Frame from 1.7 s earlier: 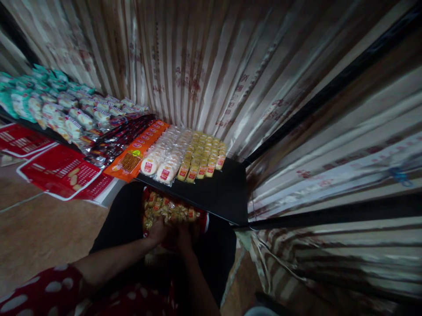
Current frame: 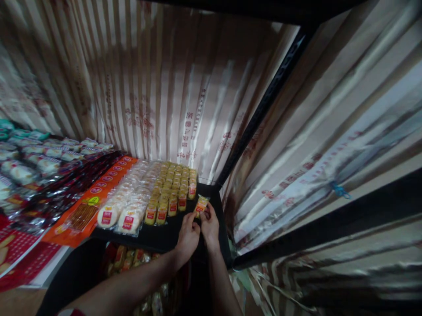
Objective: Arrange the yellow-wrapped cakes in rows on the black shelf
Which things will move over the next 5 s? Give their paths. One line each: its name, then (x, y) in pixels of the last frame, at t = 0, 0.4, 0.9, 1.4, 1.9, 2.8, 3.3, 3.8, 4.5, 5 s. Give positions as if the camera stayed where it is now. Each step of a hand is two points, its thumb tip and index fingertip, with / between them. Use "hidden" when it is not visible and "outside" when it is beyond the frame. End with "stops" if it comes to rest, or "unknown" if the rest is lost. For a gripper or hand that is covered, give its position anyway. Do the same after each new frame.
yellow-wrapped cake: (201, 205) (194, 195) (192, 193) (192, 194) stops
yellow-wrapped cake: hidden hidden hidden hidden hidden hidden hidden (144, 286) (164, 258) (178, 245)
left hand: (195, 226)/(198, 214) (199, 209)/(197, 202) unknown
right hand: (202, 212)/(206, 202) (197, 201)/(197, 192) (194, 201)/(194, 197) (193, 201)/(193, 196) (191, 224)/(191, 219) (147, 261)/(142, 255) (152, 268)/(147, 263) (152, 288)/(149, 282) (169, 277)/(171, 263) (184, 257)/(191, 246)

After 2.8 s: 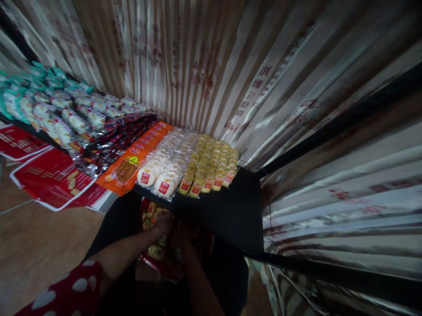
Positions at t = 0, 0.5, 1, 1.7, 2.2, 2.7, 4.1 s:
yellow-wrapped cake: hidden hidden (173, 246) (196, 236) (212, 225) (235, 209) (228, 184)
left hand: (171, 220)/(174, 219) (166, 223)/(171, 223) (169, 245)/(172, 241) (192, 232)/(188, 232) (204, 218)/(203, 227) (217, 220)/(219, 211) (220, 206)/(227, 189)
right hand: (176, 222)/(171, 215) (181, 230)/(176, 224) (183, 249)/(179, 242) (204, 252)/(206, 238) (221, 239)/(224, 228) (239, 214)/(241, 206) (232, 188)/(232, 189)

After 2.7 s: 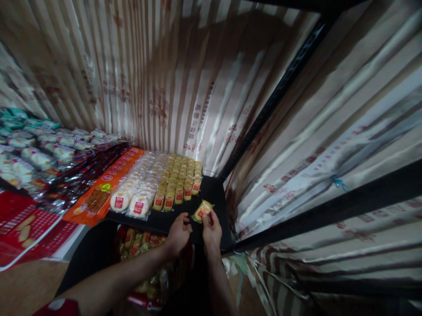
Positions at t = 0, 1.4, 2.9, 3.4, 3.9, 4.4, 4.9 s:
yellow-wrapped cake: (202, 212) (196, 192) stops
yellow-wrapped cake: hidden hidden hidden hidden hidden (154, 255) (169, 259)
left hand: (189, 225)/(190, 217) (191, 213)/(195, 196) (144, 247)/(145, 244) (142, 247)/(144, 242) (141, 241)/(137, 243) (148, 253)/(147, 250) (156, 260)/(161, 249)
right hand: (205, 215)/(207, 208) (198, 194)/(199, 195) (155, 258)/(152, 247) (154, 256)/(150, 249) (154, 259)/(153, 252) (159, 269)/(159, 259) (174, 269)/(175, 258)

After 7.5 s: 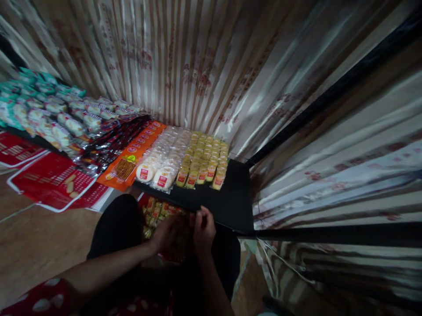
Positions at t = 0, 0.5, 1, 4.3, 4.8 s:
yellow-wrapped cake: hidden hidden (187, 229) (230, 152) (230, 152)
left hand: (175, 227)/(182, 225) (165, 236)/(169, 225) (183, 230)/(185, 227) (224, 235)/(234, 223) (172, 227)/(176, 220)
right hand: (200, 213)/(200, 208) (174, 232)/(173, 227) (197, 229)/(197, 218) (226, 208)/(226, 201) (179, 227)/(177, 218)

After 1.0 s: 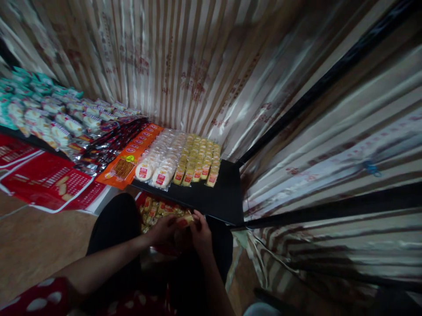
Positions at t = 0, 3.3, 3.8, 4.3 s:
yellow-wrapped cake: (184, 222) (222, 153) stops
left hand: (180, 224)/(183, 221) (218, 223)/(227, 213) (169, 223)/(173, 217) unknown
right hand: (193, 222)/(193, 212) (220, 202)/(219, 196) (176, 223)/(173, 215) (176, 224)/(173, 217)

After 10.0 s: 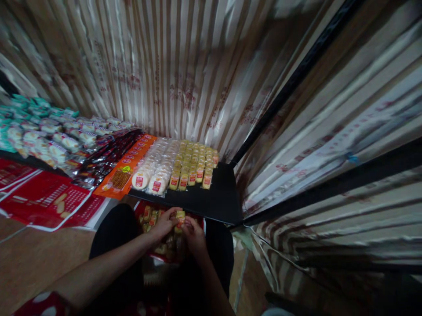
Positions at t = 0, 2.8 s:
yellow-wrapped cake: (180, 220) (216, 164)

